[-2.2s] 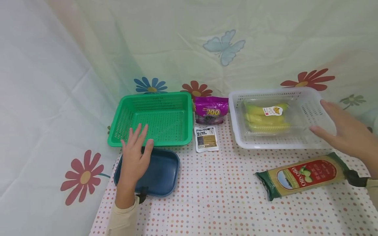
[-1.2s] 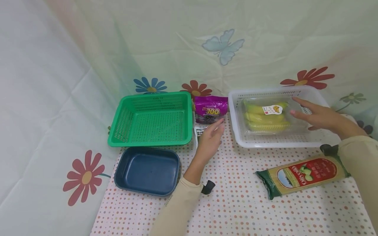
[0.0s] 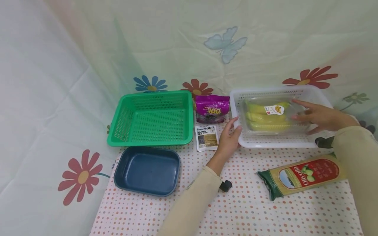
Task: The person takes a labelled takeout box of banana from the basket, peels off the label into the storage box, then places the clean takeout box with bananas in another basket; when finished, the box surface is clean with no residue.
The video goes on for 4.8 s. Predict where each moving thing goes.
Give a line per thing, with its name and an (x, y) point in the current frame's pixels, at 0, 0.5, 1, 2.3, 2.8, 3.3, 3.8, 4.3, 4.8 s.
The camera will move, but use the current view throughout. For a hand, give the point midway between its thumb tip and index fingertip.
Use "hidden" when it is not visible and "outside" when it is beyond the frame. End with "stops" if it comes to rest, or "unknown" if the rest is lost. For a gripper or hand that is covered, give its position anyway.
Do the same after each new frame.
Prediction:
clear plastic takeout box of bananas: (273, 117) (273, 116) (277, 118) hidden hidden (291, 134) (280, 144) (262, 152) (243, 161)
white banana label sticker: (274, 110) (274, 110) (277, 111) hidden hidden (291, 126) (278, 136) (259, 144) (242, 152)
left hand: (247, 121) (248, 121) (248, 121) (249, 122) (249, 122) (246, 123) (232, 124) (226, 133) (211, 140)
right hand: (302, 109) (305, 110) (310, 109) unknown

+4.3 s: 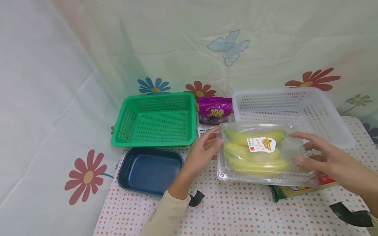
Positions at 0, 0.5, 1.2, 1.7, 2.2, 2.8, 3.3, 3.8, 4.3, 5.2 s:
clear plastic takeout box of bananas: (265, 153) (246, 162) (228, 173) (228, 180) (228, 179) (227, 174) stops
white banana label sticker: (262, 145) (245, 152) (226, 164) (227, 174) (226, 173) (224, 168) stops
left hand: (229, 133) (215, 140) (199, 152) (203, 162) (207, 161) (206, 155) stops
right hand: (299, 145) (286, 152) (267, 161) (262, 169) (259, 168) (256, 165) (255, 166) (255, 166) (239, 164) (226, 168)

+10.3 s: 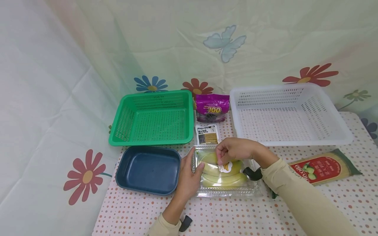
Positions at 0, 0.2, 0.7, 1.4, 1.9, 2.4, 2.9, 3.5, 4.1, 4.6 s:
white banana label sticker: (225, 167) (225, 167) (226, 167) (225, 167) (225, 166) (225, 165) (226, 162) (223, 162) (228, 155) (217, 151)
right hand: (229, 164) (229, 163) (229, 163) (230, 162) (231, 160) (231, 159) (230, 156) (227, 156) (229, 152) (217, 149)

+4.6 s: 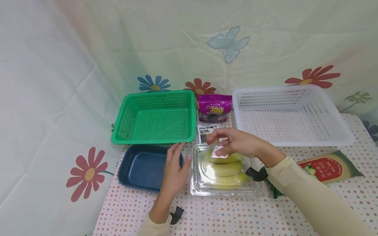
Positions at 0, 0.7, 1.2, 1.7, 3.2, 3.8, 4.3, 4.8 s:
white banana label sticker: (220, 151) (191, 142) (171, 147) (155, 155) (137, 166) (137, 169) stops
left hand: (196, 148) (143, 137) (126, 143) (130, 150) (134, 158) stops
right hand: (220, 149) (196, 141) (176, 145) (162, 153) (144, 163) (144, 168) stops

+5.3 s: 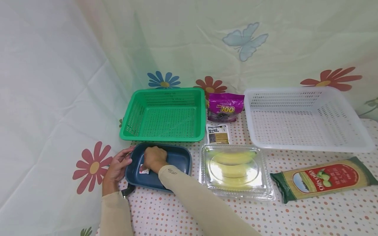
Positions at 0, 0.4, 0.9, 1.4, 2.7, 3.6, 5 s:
left hand: (142, 154) (141, 154) (142, 154) (141, 154) (141, 153) (150, 142) (221, 166)
right hand: (151, 167) (151, 164) (154, 166) (155, 167) (181, 158) (250, 146) (266, 169)

